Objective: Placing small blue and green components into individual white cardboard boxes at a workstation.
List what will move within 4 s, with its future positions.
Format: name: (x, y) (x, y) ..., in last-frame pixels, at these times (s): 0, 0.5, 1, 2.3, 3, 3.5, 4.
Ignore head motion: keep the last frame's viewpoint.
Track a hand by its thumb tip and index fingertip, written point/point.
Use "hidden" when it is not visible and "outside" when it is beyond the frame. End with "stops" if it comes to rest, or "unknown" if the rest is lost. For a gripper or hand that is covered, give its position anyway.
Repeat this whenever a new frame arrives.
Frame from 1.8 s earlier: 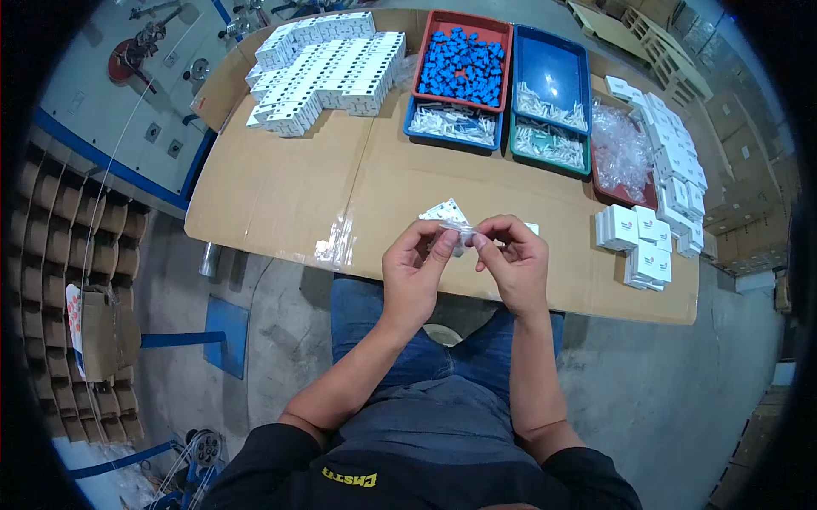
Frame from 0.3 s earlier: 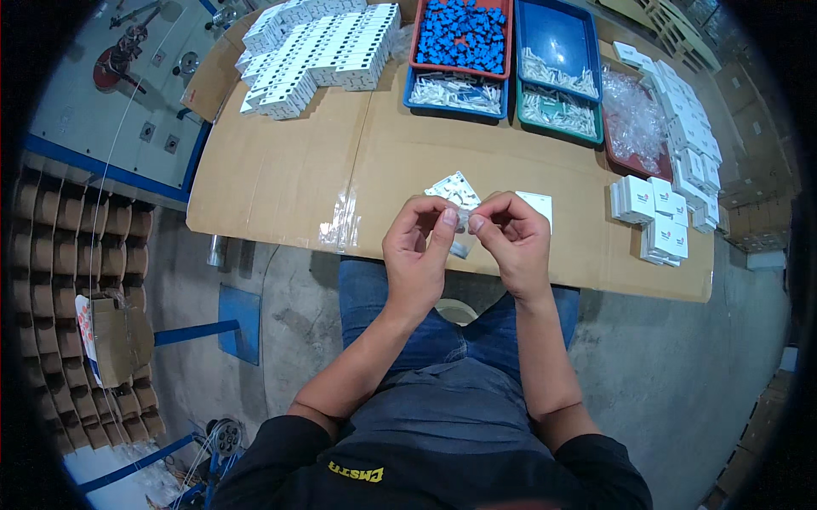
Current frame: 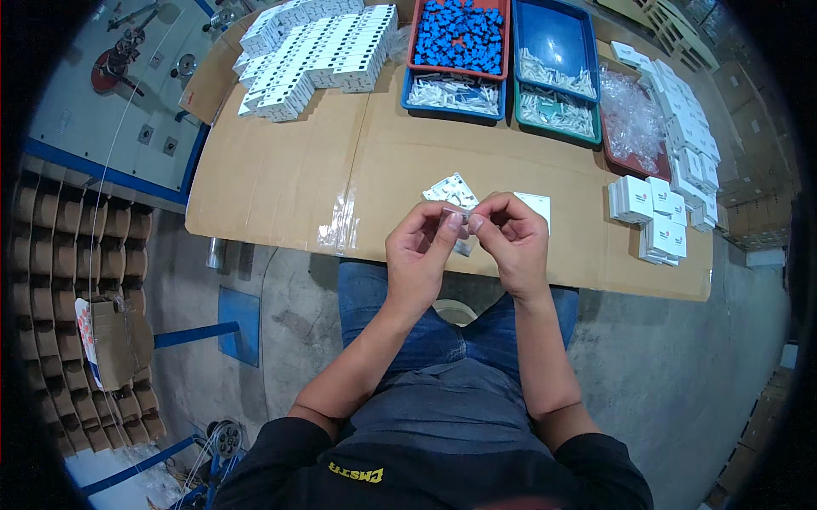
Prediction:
small clear plastic parts bag: (462, 231) (453, 232) (453, 202) (447, 195) stops
left hand: (457, 218)/(457, 212) (453, 216)/(454, 209) (430, 188)/(449, 194) (443, 204)/(438, 197) (444, 195)/(441, 189) stops
right hand: (470, 221)/(472, 214) (463, 220)/(464, 217) (477, 200)/(469, 194) (460, 191)/(454, 187) stops

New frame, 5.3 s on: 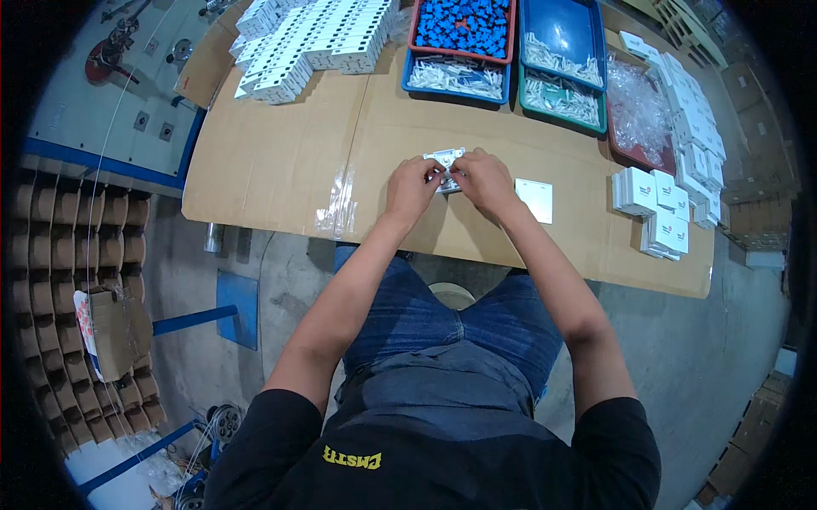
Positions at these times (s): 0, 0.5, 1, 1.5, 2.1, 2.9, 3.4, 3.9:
left hand: (440, 177)/(441, 170) (449, 202)/(444, 186) (445, 203)/(442, 187) (447, 207)/(444, 189) (447, 210)/(429, 161) (452, 217)/(431, 168) stops
right hand: (457, 176)/(456, 172) (469, 184)/(468, 181) (466, 179)/(466, 177) (474, 187)/(474, 186) (471, 192)/(466, 182) (485, 12)/(481, 5) outside (457, 5)/outside

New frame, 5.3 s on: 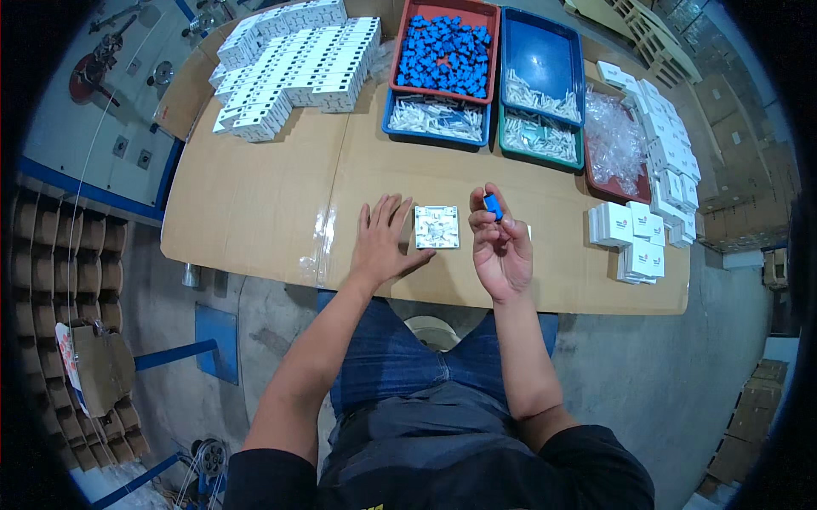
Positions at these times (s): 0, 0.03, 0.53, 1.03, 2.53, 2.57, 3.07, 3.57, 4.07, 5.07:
small clear plastic parts bag: (437, 229) (437, 229) (437, 229) (437, 229) (437, 229) (437, 229) (437, 229) (433, 229) (414, 264) hidden
white square box base: (437, 227) (437, 227) (437, 227) (437, 227) (437, 227) (437, 227) (437, 227) (433, 226) (415, 260) (435, 285)
white square lid with logo: (514, 244) (514, 244) (514, 244) (514, 244) (514, 244) (514, 244) (514, 244) (517, 241) (550, 270) (454, 292)
small blue connector: (493, 207) (493, 207) (482, 199) (475, 204) (424, 216) (424, 216) (423, 214) (416, 212) (429, 235) hidden
left hand: (432, 252)/(410, 201) (432, 252)/(411, 201) (432, 253)/(414, 203) (432, 254)/(414, 205) (432, 254)/(416, 204) (432, 254)/(416, 205) (431, 253)/(415, 205) (429, 247)/(407, 203) (380, 233)/(421, 218) (418, 248)/(459, 249)
right hand: (508, 218)/(485, 184) (508, 218)/(485, 184) (499, 207)/(477, 192) (489, 208)/(473, 201) (427, 224)/(425, 213) (427, 225)/(425, 213) (448, 233)/(449, 210) (512, 248)/(533, 238) (559, 261)/(547, 240) (437, 316)/(441, 259)

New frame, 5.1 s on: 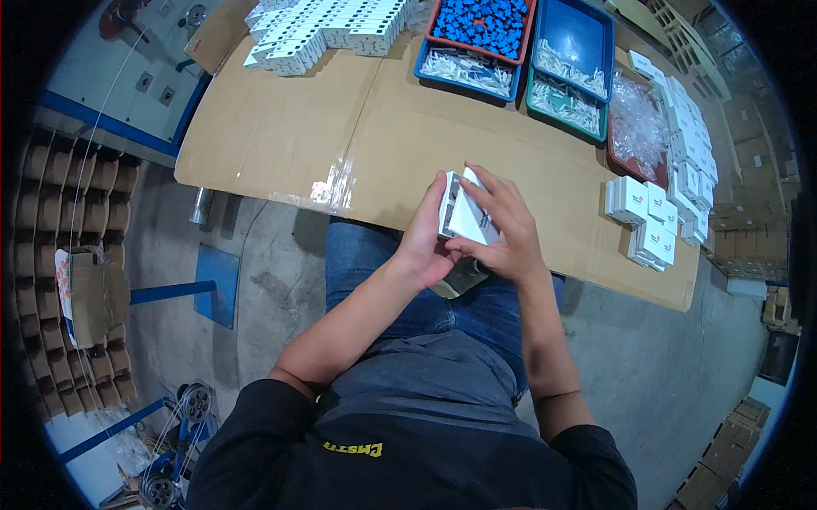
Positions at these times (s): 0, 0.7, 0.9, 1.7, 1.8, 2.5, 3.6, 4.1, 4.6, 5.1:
white square box base: (453, 208) (454, 222) (455, 224) (462, 238) (459, 231) hidden (490, 207) (474, 195) (489, 193) (490, 218)
white square lid with logo: (472, 212) (468, 218) (469, 221) (470, 211) (458, 205) (458, 198) (492, 200) (470, 188) (499, 192) (489, 208)
left hand: (439, 173)/(479, 183) (445, 180)/(481, 188) (444, 184)/(482, 192) (441, 175)/(483, 188) (435, 176)/(475, 184) (432, 182)/(447, 162) (462, 215)/(451, 178) (467, 212)/(463, 175) (478, 227)/(478, 191) (466, 220)/(466, 191)
right hand: (450, 243)/(462, 183) (450, 251)/(456, 194) (451, 257)/(458, 197) (470, 238)/(485, 179) (488, 217)/(502, 182) (459, 220)/(448, 230) (484, 228)/(493, 205) (479, 227)/(511, 190) (487, 230)/(506, 186) (508, 237)/(491, 204)

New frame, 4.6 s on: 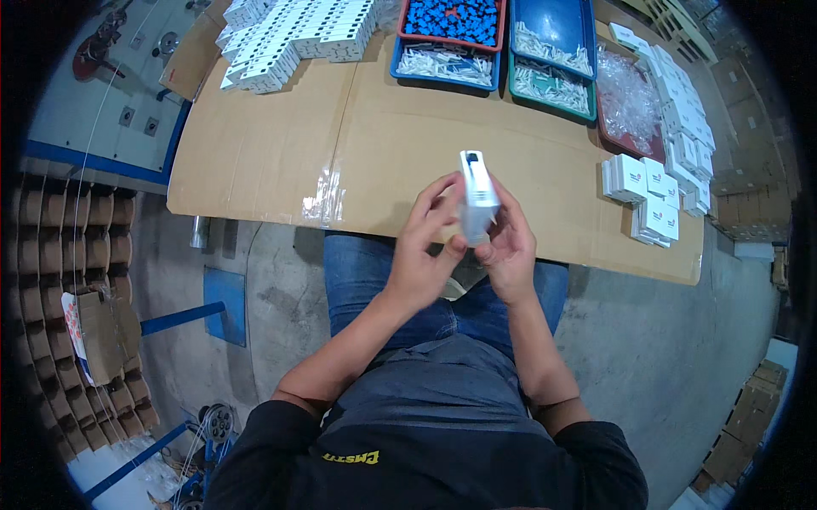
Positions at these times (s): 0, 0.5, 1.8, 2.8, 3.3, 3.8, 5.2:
white square box base: (474, 195) (478, 222) (464, 225) (483, 231) (492, 234) (478, 232) (466, 202)
white square lid with logo: (485, 191) (479, 209) (470, 212) (486, 222) (501, 221) (484, 223) (476, 197)
left hand: (468, 230)/(464, 191) (455, 224)/(452, 194) (466, 238)/(463, 206) (460, 249)/(461, 216) (461, 251)/(458, 208) (450, 246)/(446, 213) (438, 191)/(450, 180)
right hand: (478, 232)/(494, 182) (500, 237)/(481, 203) (464, 235)/(467, 196) (477, 243)/(478, 210) (492, 250)/(491, 210) (477, 248)/(481, 216) (476, 201)/(481, 179)

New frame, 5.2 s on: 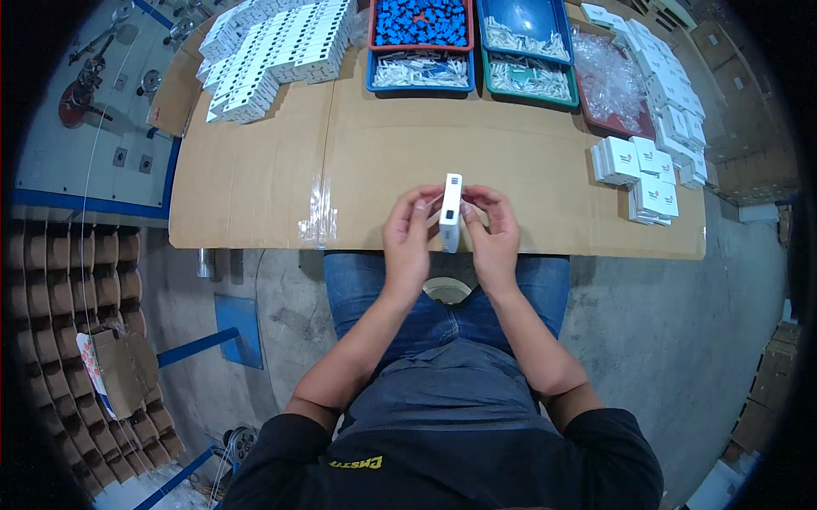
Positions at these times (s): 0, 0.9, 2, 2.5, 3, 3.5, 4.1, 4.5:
white square box base: (449, 212) (416, 171) (269, 15) (252, 16) (249, 17) (235, 18) hidden hidden
white square lid with logo: (457, 207) (409, 150) (262, 5) (246, 7) (243, 10) (233, 9) hidden hidden
left hand: (424, 201)/(435, 188) (310, 165)/(303, 155) (323, 171)/(309, 161) (326, 171)/(310, 162) (324, 171)/(309, 162) (326, 169)/(310, 160) (308, 164)/(294, 155) (328, 243)/(310, 226)
right hand: (464, 206)/(467, 183) (441, 183)/(445, 172) (283, 14)/(292, 4) (262, 19)/(270, 10) (259, 21)/(270, 15) (284, 41)/(290, 40) (475, 221)/(474, 221) (548, 221)/(547, 217)

